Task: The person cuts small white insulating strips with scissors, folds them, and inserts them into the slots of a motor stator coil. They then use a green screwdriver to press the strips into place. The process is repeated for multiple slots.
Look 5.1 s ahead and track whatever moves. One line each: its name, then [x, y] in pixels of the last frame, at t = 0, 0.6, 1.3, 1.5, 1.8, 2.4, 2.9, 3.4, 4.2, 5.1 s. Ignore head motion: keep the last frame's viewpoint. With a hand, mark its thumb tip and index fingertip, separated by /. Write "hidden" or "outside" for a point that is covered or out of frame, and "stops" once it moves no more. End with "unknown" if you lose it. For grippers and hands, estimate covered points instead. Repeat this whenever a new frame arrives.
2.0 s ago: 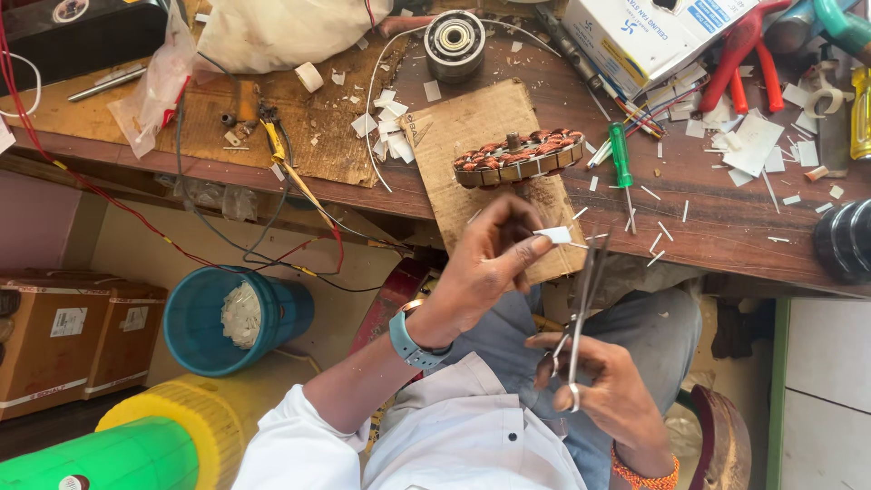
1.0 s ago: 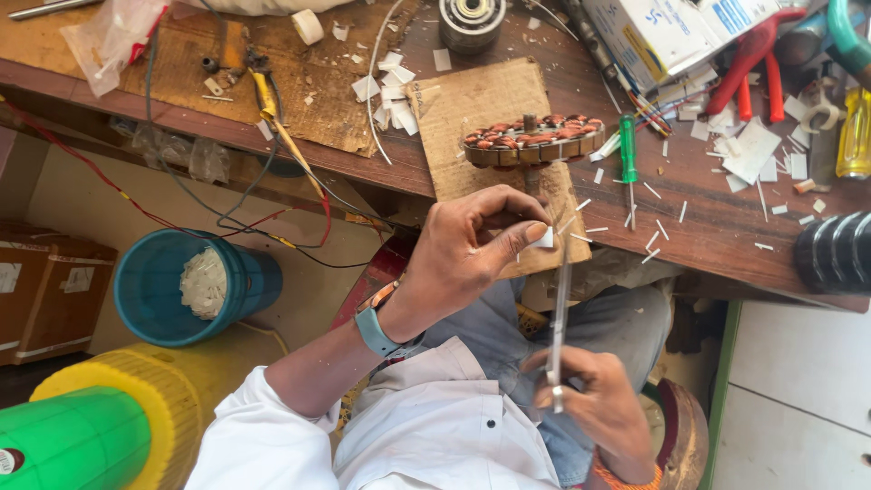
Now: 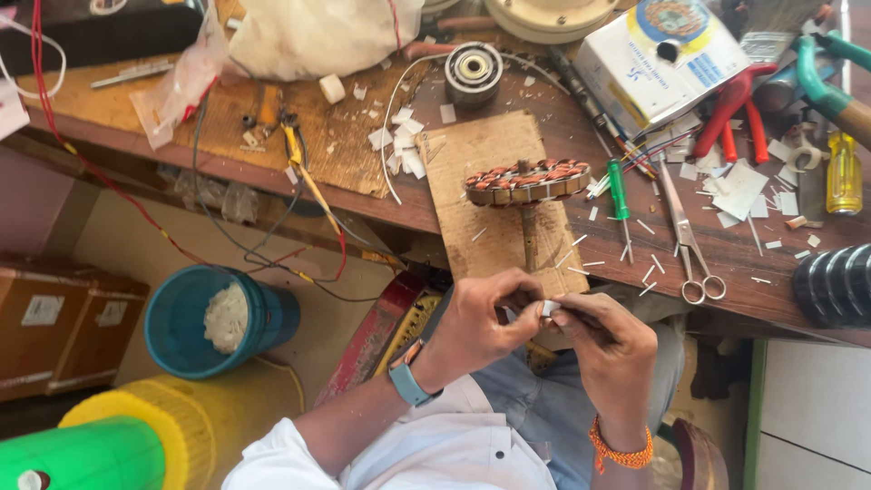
small white insulating strip: [548, 309] [572, 307] [554, 260] [557, 256] [561, 261] [560, 247] [570, 245] [586, 247] [550, 277] [512, 276]
left hand: [534, 310]/[534, 299] [567, 301]/[568, 292] [553, 258]/[554, 247] [556, 255]/[558, 244] [563, 256]/[566, 253] [550, 257]/[555, 244] [565, 257]/[570, 233] [574, 255]/[588, 239] [540, 277]/[546, 270] [496, 288]/[498, 273]
right hand: [556, 312]/[560, 297] [577, 307]/[586, 298] [569, 261]/[569, 249] [562, 257]/[570, 246] [566, 261]/[573, 257] [569, 252]/[566, 238] [585, 247]/[580, 242] [590, 250]/[602, 236] [556, 283]/[564, 270] [523, 281]/[524, 269]

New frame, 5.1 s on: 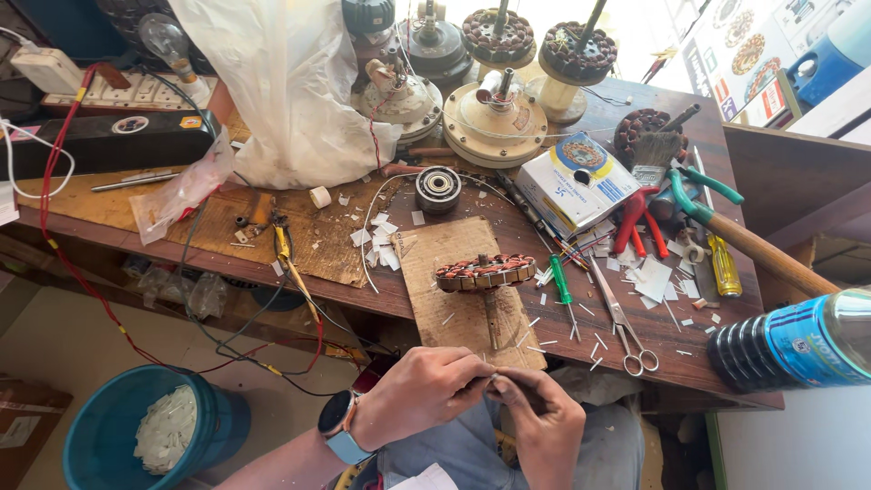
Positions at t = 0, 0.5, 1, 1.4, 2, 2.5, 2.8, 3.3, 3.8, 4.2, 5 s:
copper-wound motor stator with shaft: [485, 274] [485, 274] [485, 274] [485, 274] [485, 274] [485, 274] [485, 274] [496, 285] [518, 292] [516, 295] [513, 298]
small white insulating strip: [493, 377] [495, 378] [502, 382] [494, 373] [513, 408] [507, 432] [532, 408] [551, 354] [550, 307] [544, 310] [534, 310]
left hand: [481, 388]/[482, 374] [489, 389]/[486, 375] [498, 383]/[498, 379] [491, 379]/[487, 370] [500, 434]/[517, 394] [489, 443]/[494, 421] [474, 381]/[499, 333] [498, 302]/[515, 244] [514, 308]/[553, 263] [527, 304]/[554, 279] [520, 311]/[530, 283]
right hand: [501, 382]/[501, 370] [498, 381]/[504, 369] [502, 388]/[514, 383] [499, 377]/[496, 367] [519, 407]/[523, 401] [513, 434]/[510, 432] [534, 415]/[534, 411] [557, 345]/[567, 349] [559, 305]/[561, 307] [554, 302]/[557, 314] [539, 314]/[542, 312]

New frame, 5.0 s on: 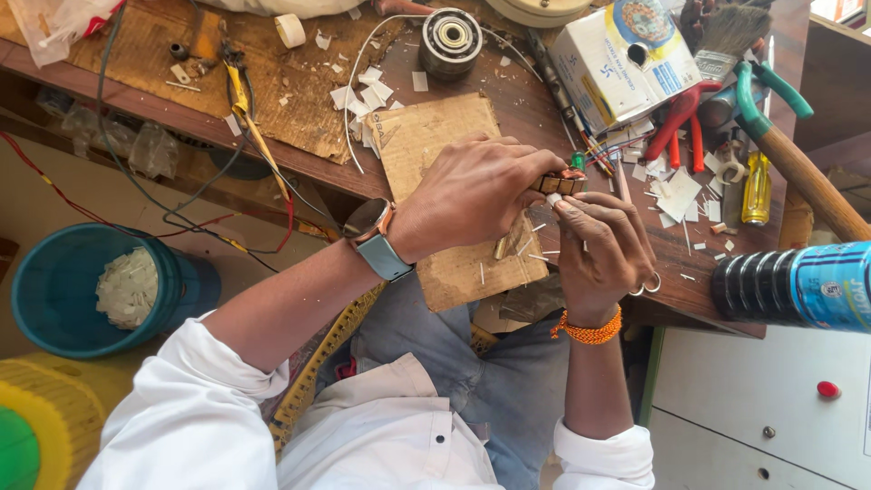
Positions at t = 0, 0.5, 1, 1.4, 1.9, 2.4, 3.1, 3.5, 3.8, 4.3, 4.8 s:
copper-wound motor stator with shaft: [533, 182] [536, 186] [542, 188] [540, 187] [539, 185] [524, 186] [517, 185] [515, 178] [518, 181] [516, 179] [519, 193]
small white insulating strip: [554, 199] [559, 200] [565, 204] [561, 202] [555, 204] [534, 203] [521, 206] [521, 203] [527, 205] [522, 204] [516, 217]
left hand: [537, 199]/[556, 168] [540, 202]/[557, 165] [544, 198]/[549, 179] [535, 191]/[540, 177] [540, 208]/[557, 170] [516, 208]/[543, 167] [511, 220]/[522, 172] [514, 218]/[519, 169] [521, 218]/[523, 172] [517, 217]/[519, 169] [497, 233]/[520, 181]
right hand: [558, 204]/[564, 202] [566, 209]/[565, 202] [566, 214]/[569, 208] [555, 201]/[560, 203] [560, 208]/[561, 206] [535, 200]/[549, 202] [515, 208]/[541, 164] [519, 200]/[539, 161] [526, 201]/[547, 162] [520, 203]/[538, 163] [529, 228]/[535, 174]

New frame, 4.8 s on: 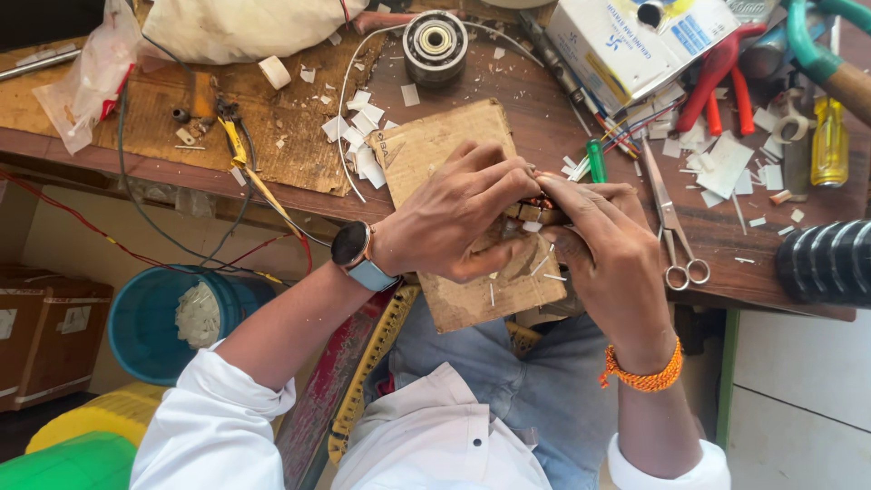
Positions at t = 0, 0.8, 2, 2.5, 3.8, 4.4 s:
copper-wound motor stator with shaft: [524, 210] [513, 204] [521, 210] [517, 200] [521, 197] [507, 192]
small white insulating strip: [532, 226] [524, 224] [520, 229] [504, 228] hidden hidden
left hand: [515, 245]/[530, 188] [511, 235]/[520, 185] [514, 249]/[542, 192] [510, 245]/[533, 203] [527, 248]/[540, 212] [469, 219]/[498, 180]
right hand: [549, 236]/[546, 177] [531, 222]/[553, 177] [536, 238]/[544, 179] [522, 233]/[535, 176] [563, 243]/[553, 193] [519, 280]/[519, 266]

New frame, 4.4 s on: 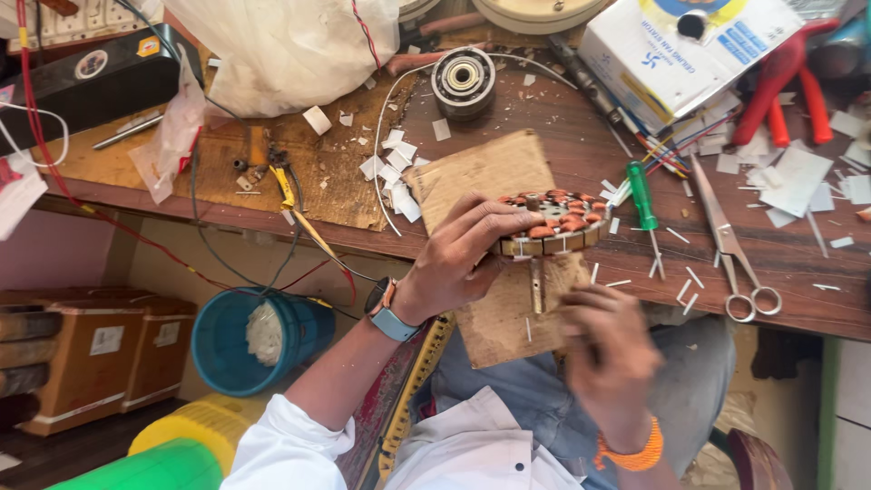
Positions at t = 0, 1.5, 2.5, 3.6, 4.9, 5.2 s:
steel scissors: [727, 242] [727, 242] [731, 260] [749, 361] [649, 374] [654, 371]
copper-wound motor stator with shaft: [544, 225] [542, 179] stops
small white insulating strip: hidden hidden [433, 210] [625, 358] [621, 299] [626, 299]
left hand: [507, 251]/[534, 214] [392, 201]/[390, 171] [428, 221]/[452, 225] [626, 363]/[619, 348] [620, 282]/[620, 279] [626, 283]/[627, 280]
right hand: [564, 310]/[563, 297] [767, 301]/[765, 287] [735, 319]/[773, 291] [609, 360]/[632, 350] [627, 468]/[580, 378] [637, 460]/[589, 378]

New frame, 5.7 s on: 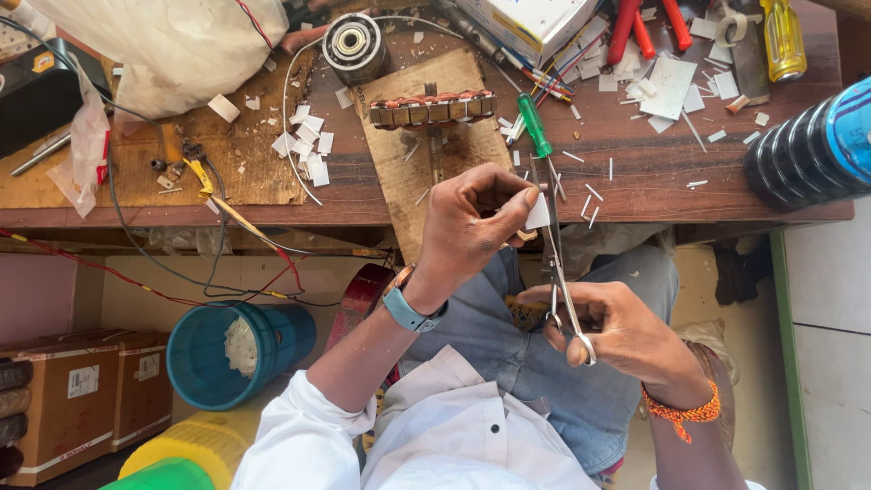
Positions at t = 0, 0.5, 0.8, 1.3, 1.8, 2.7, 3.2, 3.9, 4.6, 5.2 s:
steel scissors: [555, 269] [553, 265] [674, 212] [648, 252] [653, 260] [542, 288] [543, 280] [540, 278] [579, 256] [552, 288]
small white insulating strip: [538, 212] [529, 205] [500, 193] [537, 296] [547, 284] [518, 233] [519, 231] [513, 226] [516, 195] [516, 221]
left hand: [529, 196]/[534, 195] [524, 183]/[527, 187] [500, 174]/[519, 165] [531, 310]/[557, 259] [541, 281]/[549, 275] [511, 220]/[516, 215] [512, 217]/[517, 212] [508, 213]/[514, 208] [507, 196]/[505, 165] [505, 218]/[507, 213]
right hand: [556, 363]/[526, 302] [552, 347]/[542, 329] [620, 302]/[581, 262] [559, 302]/[559, 276] [561, 297]/[573, 271] [544, 386]/[511, 321] [553, 378]/[518, 325] [544, 367]/[531, 343] [542, 340]/[531, 287] [548, 375]/[538, 342]

